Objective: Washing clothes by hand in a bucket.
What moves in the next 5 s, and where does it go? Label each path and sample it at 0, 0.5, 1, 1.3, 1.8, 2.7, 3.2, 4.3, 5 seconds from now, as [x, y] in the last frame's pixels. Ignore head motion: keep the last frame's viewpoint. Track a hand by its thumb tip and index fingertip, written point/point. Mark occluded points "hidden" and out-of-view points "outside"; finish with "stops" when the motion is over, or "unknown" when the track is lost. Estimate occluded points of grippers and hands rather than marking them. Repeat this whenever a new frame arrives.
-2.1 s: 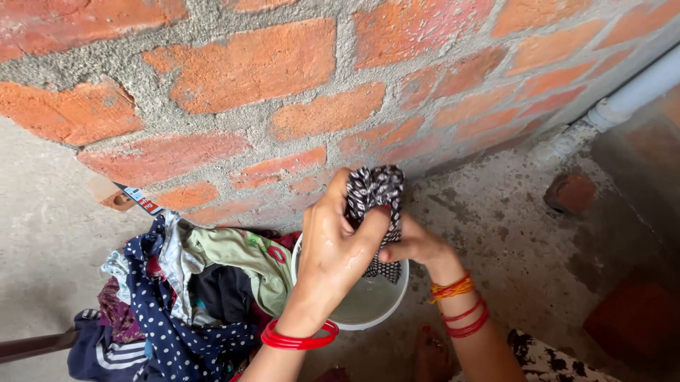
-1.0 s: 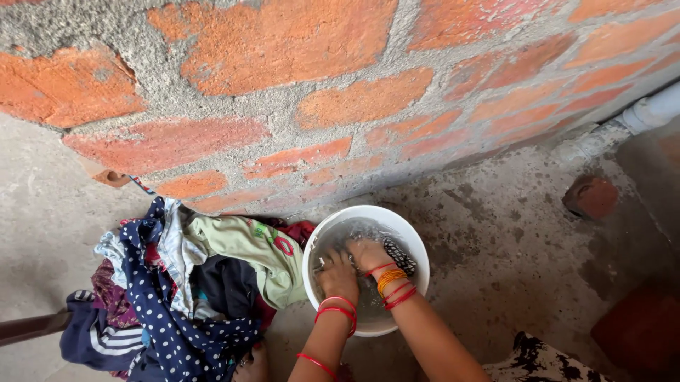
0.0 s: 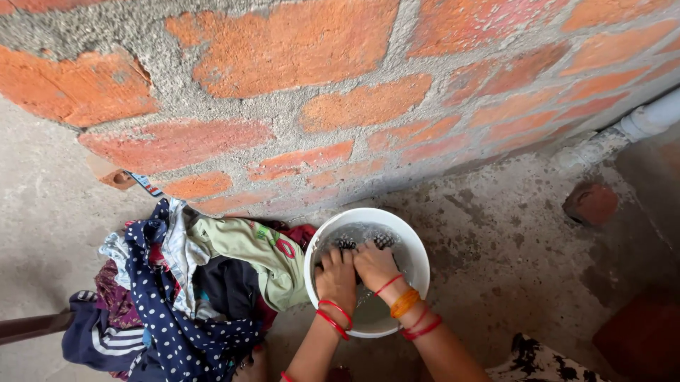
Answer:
black-and-white patterned cloth: [361, 245] [357, 270] [365, 252] [366, 264] [375, 273] [398, 260] [388, 270] [396, 267] [366, 265]
left hand: [346, 274]/[345, 251] [347, 279]/[345, 247] [330, 244]/[349, 230] [345, 228]/[340, 226] [426, 232]/[392, 195] [380, 279]/[376, 264] [384, 263]/[379, 253] [374, 274]/[351, 245] [345, 278]/[345, 257]
right hand: [361, 263]/[357, 257] [359, 265]/[358, 256] [379, 231]/[367, 227] [377, 246]/[376, 237] [386, 245]/[389, 239] [425, 240]/[416, 233] [420, 249]/[404, 222] [451, 254]/[455, 219] [384, 254]/[380, 251]

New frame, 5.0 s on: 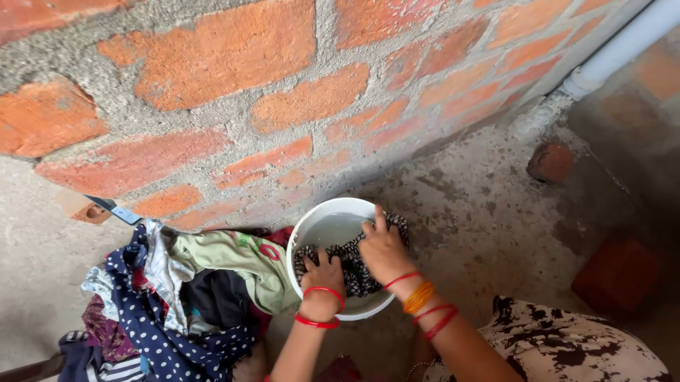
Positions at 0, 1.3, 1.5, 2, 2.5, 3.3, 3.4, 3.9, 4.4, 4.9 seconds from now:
black-and-white patterned cloth: [353, 265] [341, 249] [335, 243] [325, 256] [328, 256] [354, 270] stops
left hand: [336, 282]/[332, 262] [325, 228]/[351, 221] [307, 232]/[328, 226] [311, 237]/[329, 247] [314, 228]/[334, 230] [334, 236]/[358, 226] [332, 233]/[356, 224] [339, 233]/[362, 224] [338, 233]/[360, 227] [338, 238]/[358, 231]
right hand: [368, 252]/[364, 249] [325, 214]/[343, 217] [313, 239]/[331, 231] [315, 259]/[331, 258] [317, 270]/[327, 260] [322, 217]/[340, 222] [327, 216]/[340, 218] [331, 210]/[336, 209] [331, 212]/[344, 217] [328, 214]/[341, 221]

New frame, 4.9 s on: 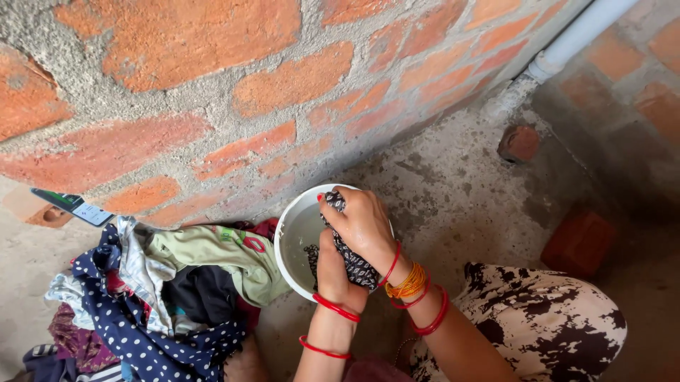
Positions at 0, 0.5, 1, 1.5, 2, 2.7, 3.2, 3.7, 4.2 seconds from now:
black-and-white patterned cloth: [346, 253] [357, 231] [341, 210] [326, 228] [327, 246] [318, 231] [323, 240] [336, 242] [346, 240]
left hand: [330, 225]/[349, 217] [323, 207]/[350, 206] [333, 191]/[337, 176] [323, 235]/[303, 223] [326, 269]/[321, 263] [320, 219]/[334, 219] [313, 219]/[332, 209] [322, 211]/[341, 206] [333, 209]/[352, 203]
right hand: [321, 200]/[333, 207] [359, 183]/[365, 185] [347, 251]/[343, 193] [341, 240]/[340, 223] [346, 238]/[347, 238] [322, 219]/[337, 227] [314, 211]/[325, 222] [328, 201]/[341, 215] [329, 185]/[342, 199]

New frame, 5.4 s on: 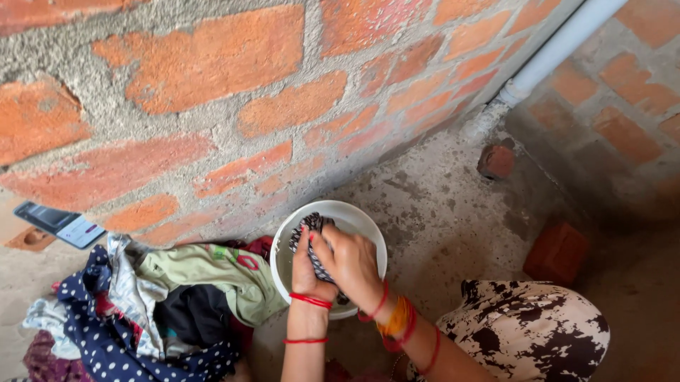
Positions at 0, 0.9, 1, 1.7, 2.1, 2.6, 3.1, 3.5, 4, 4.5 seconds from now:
black-and-white patterned cloth: [317, 249] [335, 251] [332, 240] [321, 230] [331, 253] [359, 194] [377, 180] [380, 183] [335, 246] [333, 270]
left hand: [305, 228]/[324, 225] [328, 234]/[337, 226] [309, 226]/[316, 222] [298, 211]/[285, 204] [296, 213]/[297, 192] [326, 225]/[301, 182] [274, 204]/[290, 185] [295, 223]/[326, 211] [303, 236]/[311, 200] [321, 276]/[320, 265]
right hand: [314, 235]/[328, 245] [360, 216]/[351, 212] [372, 209]/[368, 207] [342, 267]/[333, 233] [329, 231]/[314, 191] [373, 142]/[382, 122] [463, 119]/[491, 65] [458, 120]/[453, 95] [368, 198]/[355, 170] [338, 258]/[337, 253]

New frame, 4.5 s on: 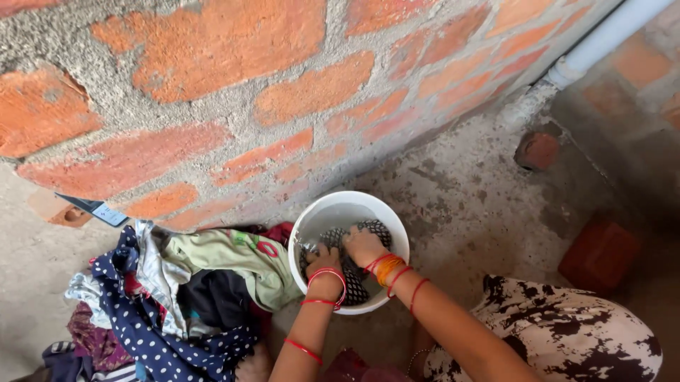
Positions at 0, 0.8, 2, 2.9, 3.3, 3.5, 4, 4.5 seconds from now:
black-and-white patterned cloth: [346, 258] [360, 251] [319, 219] [322, 229] [343, 225] [330, 228] [330, 226] [338, 223]
left hand: [334, 263]/[333, 251] [338, 235]/[346, 189] [305, 229]/[325, 222] [323, 230]/[332, 234] [331, 228]/[347, 226] [327, 231]/[339, 230] [326, 228]/[339, 224] [328, 225]/[344, 226]
right hand: [352, 246]/[351, 241] [389, 207]/[379, 185] [350, 223]/[341, 236] [334, 239]/[331, 242] [358, 221]/[351, 227] [336, 242]/[332, 244] [337, 239]/[335, 243] [347, 232]/[342, 236]

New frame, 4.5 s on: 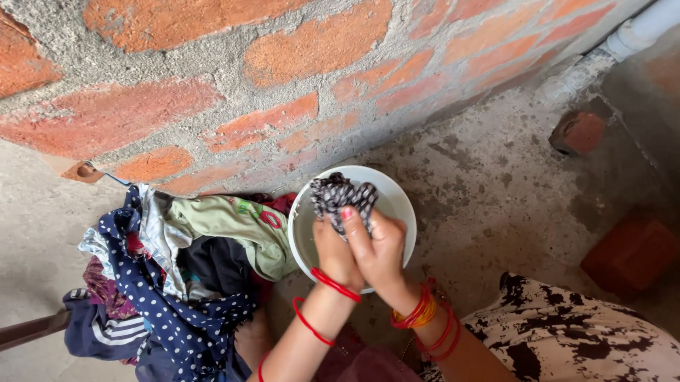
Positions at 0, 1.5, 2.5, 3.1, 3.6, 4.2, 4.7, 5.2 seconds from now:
black-and-white patterned cloth: [343, 202] [364, 215] [363, 217] [355, 232] [346, 231] [376, 195] [344, 203] [340, 224]
left hand: [333, 202]/[351, 204] [345, 250]/[342, 229] [318, 212]/[361, 187] [337, 242]/[336, 225] [340, 247]/[336, 232] [381, 194]/[373, 157] [341, 201]/[311, 178] [334, 251]/[328, 234]
right hand: [350, 212]/[346, 215] [367, 256]/[347, 216] [398, 213]/[405, 192] [372, 224]/[360, 214] [361, 231]/[358, 232] [360, 236]/[355, 184] [368, 237]/[370, 213] [356, 224]/[347, 220]

